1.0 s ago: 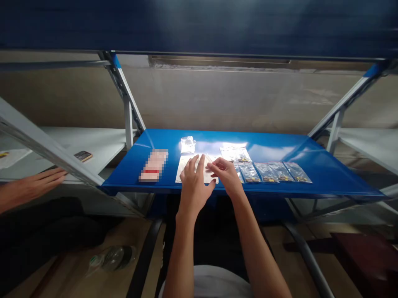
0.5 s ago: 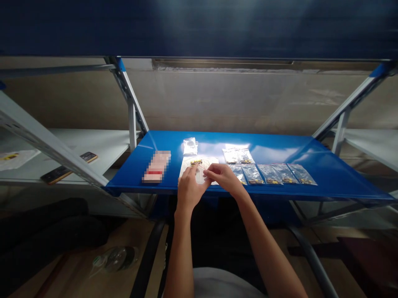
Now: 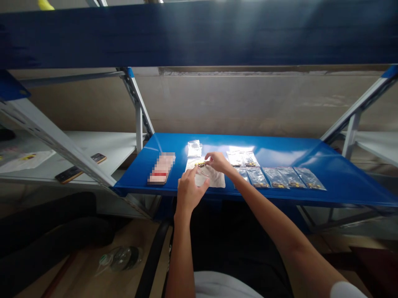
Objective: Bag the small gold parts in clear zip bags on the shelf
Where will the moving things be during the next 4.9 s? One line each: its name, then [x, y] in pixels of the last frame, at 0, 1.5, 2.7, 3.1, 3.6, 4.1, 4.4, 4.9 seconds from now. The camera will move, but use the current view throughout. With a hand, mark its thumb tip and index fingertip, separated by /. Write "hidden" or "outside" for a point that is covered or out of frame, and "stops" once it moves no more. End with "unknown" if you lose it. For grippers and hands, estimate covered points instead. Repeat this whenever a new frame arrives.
clear zip bag: [200, 179] [199, 175] [191, 177] [190, 181] [191, 181] [187, 183] [189, 183] [191, 183]
left hand: [206, 178]/[201, 165] [199, 162]/[203, 159] [199, 178]/[194, 169] [202, 176]/[197, 169] [204, 175]/[201, 170] [199, 175]/[195, 172] [202, 176]/[197, 171] [202, 176]/[198, 172]
right hand: [206, 163]/[205, 161] [203, 169]/[205, 168] [203, 172]/[203, 171] [206, 165]/[206, 165] [206, 166]/[203, 167] [206, 170]/[206, 171] [202, 166]/[203, 170] [203, 166]/[200, 168]

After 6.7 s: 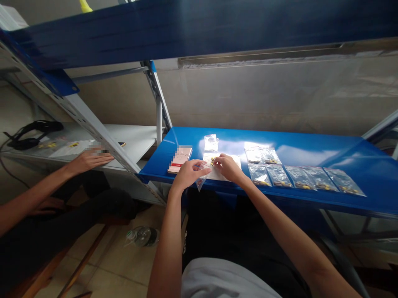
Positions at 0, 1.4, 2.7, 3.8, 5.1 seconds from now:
clear zip bag: [201, 177] [199, 177] [218, 179] [228, 174] [242, 173]
left hand: [211, 169]/[207, 164] [208, 168]/[206, 164] [218, 165]/[217, 164] [225, 167]/[224, 167] [242, 171]/[241, 165]
right hand: [217, 165]/[214, 166] [215, 162]/[211, 164] [224, 173]/[223, 171] [235, 166]/[235, 168] [252, 162]/[246, 169]

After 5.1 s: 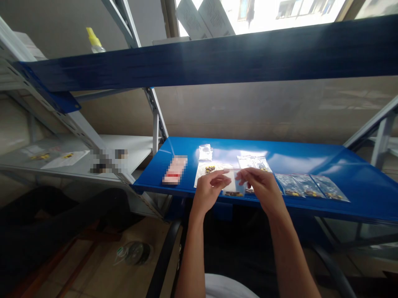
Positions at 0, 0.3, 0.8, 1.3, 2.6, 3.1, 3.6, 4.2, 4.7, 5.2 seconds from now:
clear zip bag: [233, 183] [244, 179] [281, 160] [280, 165] [278, 167] stops
clear zip bag: hidden hidden hidden hidden [216, 184] [212, 180] [212, 180] [198, 181] [202, 185] [200, 180]
left hand: [232, 180]/[232, 175] [240, 175]/[241, 174] [276, 160]/[271, 151] [261, 160]/[261, 157] [208, 189]/[211, 177] [218, 183]/[213, 169] [221, 181]/[217, 170] [205, 185]/[200, 172] [215, 183]/[211, 174] [215, 181]/[212, 174]
right hand: [241, 172]/[237, 178] [246, 181]/[246, 176] [283, 161]/[285, 161] [282, 159]/[282, 157] [220, 178]/[223, 176] [212, 176]/[212, 185] [214, 175]/[213, 187] [212, 174]/[212, 175] [220, 171]/[219, 173] [211, 175]/[208, 177]

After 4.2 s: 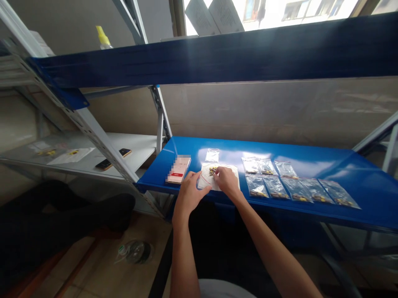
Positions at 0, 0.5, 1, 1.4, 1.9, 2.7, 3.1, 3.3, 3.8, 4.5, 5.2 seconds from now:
left hand: [210, 186]/[205, 172] [220, 184]/[216, 175] [220, 182]/[217, 175] [211, 174]/[206, 167] [214, 179]/[209, 169] [213, 178]/[209, 169] [215, 181]/[213, 174] [215, 177]/[214, 171] [209, 173]/[204, 166] [211, 177]/[207, 168] [207, 176]/[204, 168]
right hand: [216, 175]/[216, 175] [225, 172]/[224, 174] [217, 176]/[213, 178] [219, 169]/[217, 170] [216, 168]/[214, 169] [215, 183]/[215, 184] [213, 172]/[212, 173] [212, 170]/[207, 172] [213, 174]/[211, 174] [206, 168]/[204, 170] [215, 172]/[212, 174]

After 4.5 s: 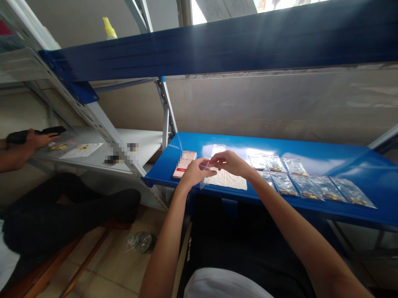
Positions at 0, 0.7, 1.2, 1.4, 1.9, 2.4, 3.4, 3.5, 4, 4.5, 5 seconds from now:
clear zip bag: [204, 175] [202, 174] [203, 176] [203, 174] [199, 174] [204, 174] [202, 175] [202, 175] [204, 176] [209, 177] [215, 179]
left hand: [218, 172]/[214, 163] [214, 171]/[211, 163] [217, 172]/[214, 164] [215, 170]/[212, 163] [210, 168]/[206, 161] [215, 170]/[211, 160] [213, 169]/[210, 161] [213, 169]/[210, 161] [215, 171]/[213, 162] [220, 175]/[217, 163] [220, 175]/[220, 166]
right hand: [213, 163]/[211, 166] [221, 168]/[218, 170] [212, 163]/[210, 168] [219, 157]/[216, 160] [229, 164]/[225, 165] [211, 161]/[210, 163] [226, 162]/[224, 165] [226, 162]/[224, 164] [215, 160]/[213, 161] [214, 177]/[214, 173] [221, 174]/[224, 175]

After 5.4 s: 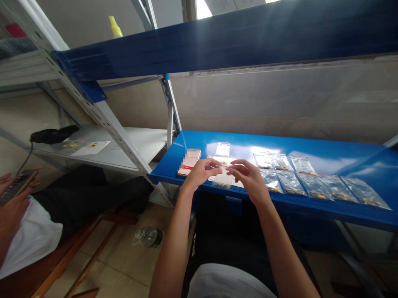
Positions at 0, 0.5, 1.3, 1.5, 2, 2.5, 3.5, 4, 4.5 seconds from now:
clear zip bag: [223, 176] [226, 176] [233, 178] [232, 178] [241, 176] [285, 179] [347, 168] [324, 165] [324, 165]
left hand: [224, 170]/[223, 167] [223, 166]/[222, 169] [232, 169]/[231, 163] [232, 168]/[229, 165] [242, 172]/[237, 158] [280, 176]/[275, 173] [341, 158]/[344, 157] unknown
right hand: [230, 169]/[231, 166] [231, 169]/[235, 170] [234, 169]/[235, 173] [232, 170]/[233, 172] [242, 168]/[243, 172] [288, 183]/[287, 182] [337, 163]/[332, 160] [273, 160]/[270, 158] [230, 149]/[229, 142]

